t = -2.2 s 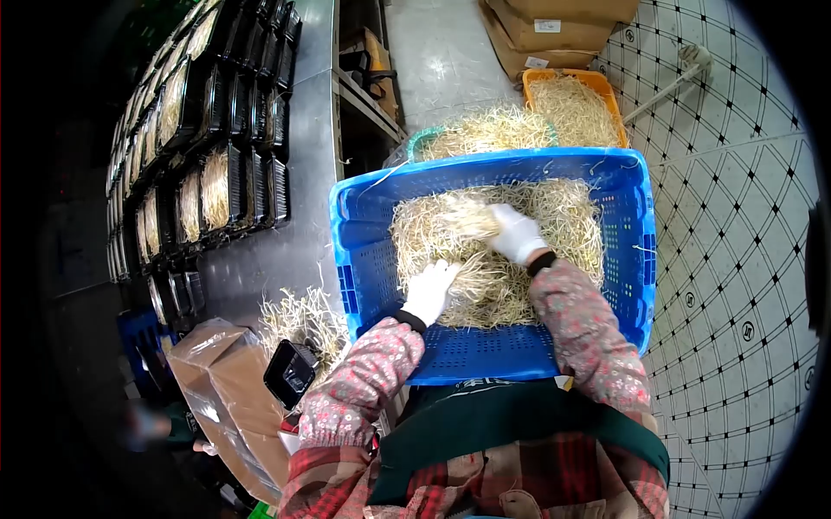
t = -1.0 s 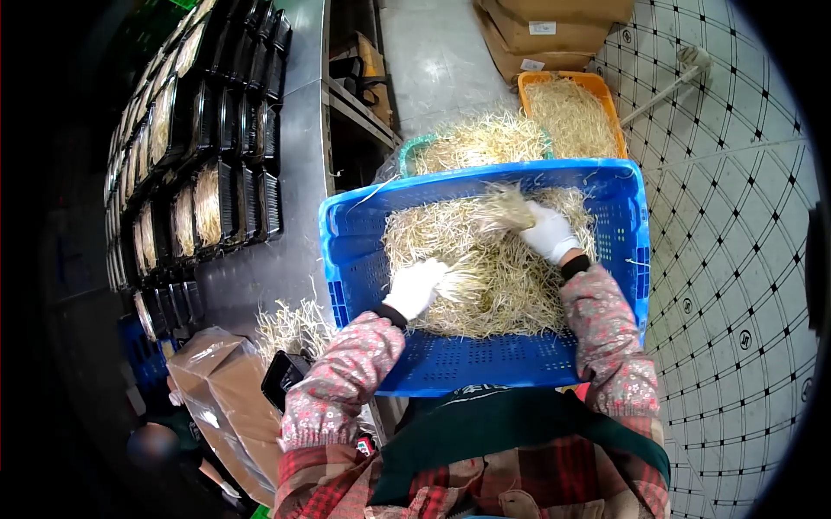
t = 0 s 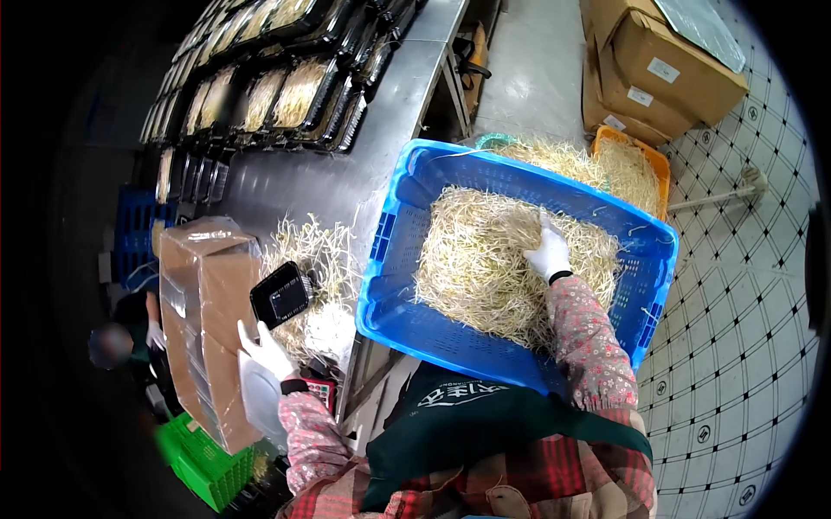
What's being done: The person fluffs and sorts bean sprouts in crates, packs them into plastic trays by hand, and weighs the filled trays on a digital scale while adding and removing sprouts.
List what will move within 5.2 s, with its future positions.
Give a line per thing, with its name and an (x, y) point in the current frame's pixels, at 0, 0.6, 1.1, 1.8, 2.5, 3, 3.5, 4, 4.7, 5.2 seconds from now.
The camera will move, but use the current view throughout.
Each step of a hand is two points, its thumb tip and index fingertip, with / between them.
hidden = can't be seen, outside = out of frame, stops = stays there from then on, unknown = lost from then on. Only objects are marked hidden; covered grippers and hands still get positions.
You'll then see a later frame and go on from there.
black plastic tray: (282, 295) (295, 287) (238, 343) (261, 390) (257, 391) (249, 388) stops
handful of bean sprouts: (532, 231) (524, 237) (276, 315) (262, 395) (260, 391) (253, 388) stops
small loose pile of bean sprouts: (314, 266) (314, 266) (314, 266) (314, 266) (314, 266) (297, 287) (317, 280) (294, 291) (275, 283) (270, 316)
left hand: (261, 323)/(244, 322) (268, 318)/(269, 314) (245, 375)/(215, 368) (261, 413)/(244, 406) (256, 398)/(243, 386) (283, 386)/(241, 368) (299, 325)/(292, 319) (308, 340)/(270, 315) (289, 326)/(288, 319) (301, 367)/(296, 353)
right hand: (523, 253)/(543, 214) (524, 260)/(532, 231) (283, 337)/(271, 326) (261, 420)/(244, 409) (252, 413)/(239, 389) (302, 347)/(265, 313) (295, 284)/(288, 275) (296, 297)/(263, 260) (270, 270)/(271, 263) (303, 315)/(279, 287)

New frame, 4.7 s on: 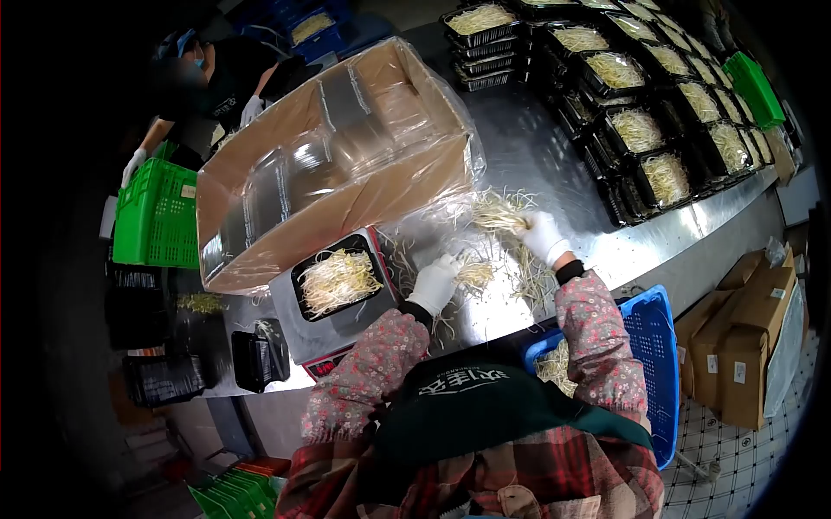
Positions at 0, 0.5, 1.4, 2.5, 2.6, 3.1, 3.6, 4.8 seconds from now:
handful of bean sprouts: (338, 280) (338, 280) (338, 280) (353, 271) (356, 270) (331, 283) (326, 288) (338, 281)
small loose pile of bean sprouts: (496, 240) (461, 259) (275, 380) stops
left hand: (453, 277)/(457, 270) (450, 334)/(454, 317) (286, 300)/(265, 280) (346, 291)/(332, 262) (348, 285)/(333, 258) (322, 310)/(279, 270) (326, 319)/(287, 278) (297, 343)/(284, 323)
right hand: (510, 230)/(512, 223) (471, 282)/(479, 237) (332, 290)/(313, 262) (369, 281)/(369, 266) (370, 275)/(375, 267) (311, 264)/(305, 252) (322, 279)/(317, 251) (499, 198)/(515, 181)

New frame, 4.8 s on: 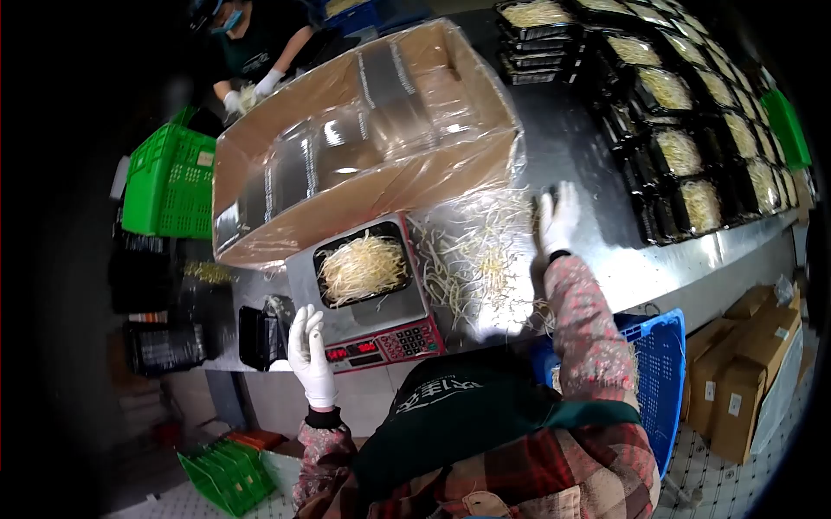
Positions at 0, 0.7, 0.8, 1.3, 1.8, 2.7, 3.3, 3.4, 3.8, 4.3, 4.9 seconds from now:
small loose pile of bean sprouts: (487, 259) (470, 266) (483, 263) (509, 273) (541, 289) (542, 289) (544, 302) (539, 303) (560, 295) (519, 291) (507, 294)
left hand: (316, 332)/(303, 308) (322, 362)/(314, 346) (348, 352)/(332, 335) (484, 338)/(491, 286) (498, 277)/(504, 267) (500, 282)/(504, 277) (508, 316)/(521, 266) (513, 309)/(528, 266) (503, 291)/(509, 283) (483, 315)/(486, 297) (439, 361)/(446, 346)
right hand: (538, 199)/(556, 184) (446, 294)/(436, 276) (483, 300)/(479, 292) (523, 316)/(514, 297) (553, 278)/(552, 270) (562, 291)/(564, 285) (543, 314)/(567, 268) (539, 310)/(556, 274) (587, 282)/(590, 283) (531, 290)/(541, 272) (522, 295)/(536, 275)

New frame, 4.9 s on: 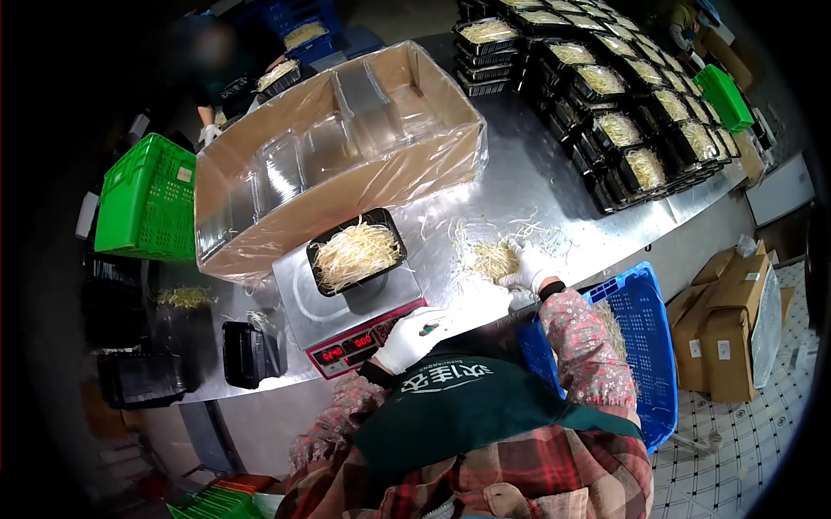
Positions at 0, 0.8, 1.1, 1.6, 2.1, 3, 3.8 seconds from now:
small loose pile of bean sprouts: (493, 259) (486, 264) (385, 313) (385, 313) (385, 313) (385, 313) (472, 270)
left hand: (442, 331)/(446, 316) (416, 344)/(418, 328) (356, 346)/(354, 328) (284, 353)/(277, 339) (318, 306)/(297, 270) (242, 336)/(239, 329) (234, 352)/(220, 343)
right hand: (503, 269)/(512, 249) (517, 227)/(521, 220) (392, 207)/(389, 196) (386, 232)/(369, 209) (398, 239)/(406, 231) (354, 277)/(328, 233) (483, 265)/(483, 236)

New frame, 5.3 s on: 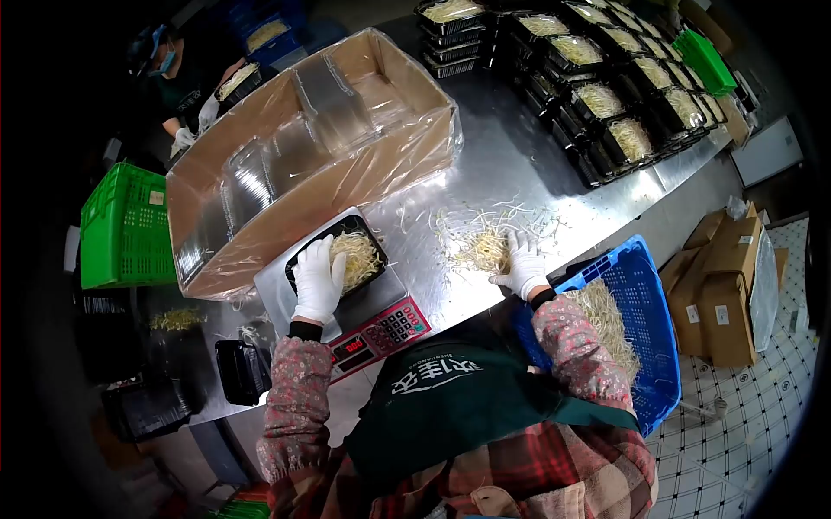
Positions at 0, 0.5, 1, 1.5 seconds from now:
black plastic tray: (338, 261) (337, 260) (341, 265) (325, 272)
handful of bean sprouts: (348, 261) (348, 260) (341, 268) (325, 275)
small loose pile of bean sprouts: (486, 248) (487, 235) (475, 231) (460, 238)
left hand: (342, 258)/(330, 238) (342, 261)/(327, 238) (315, 272)/(297, 248) (261, 322)/(251, 306)
right hand: (496, 270)/(513, 228) (515, 225)/(519, 221) (498, 240)/(504, 204) (480, 229)/(483, 214)

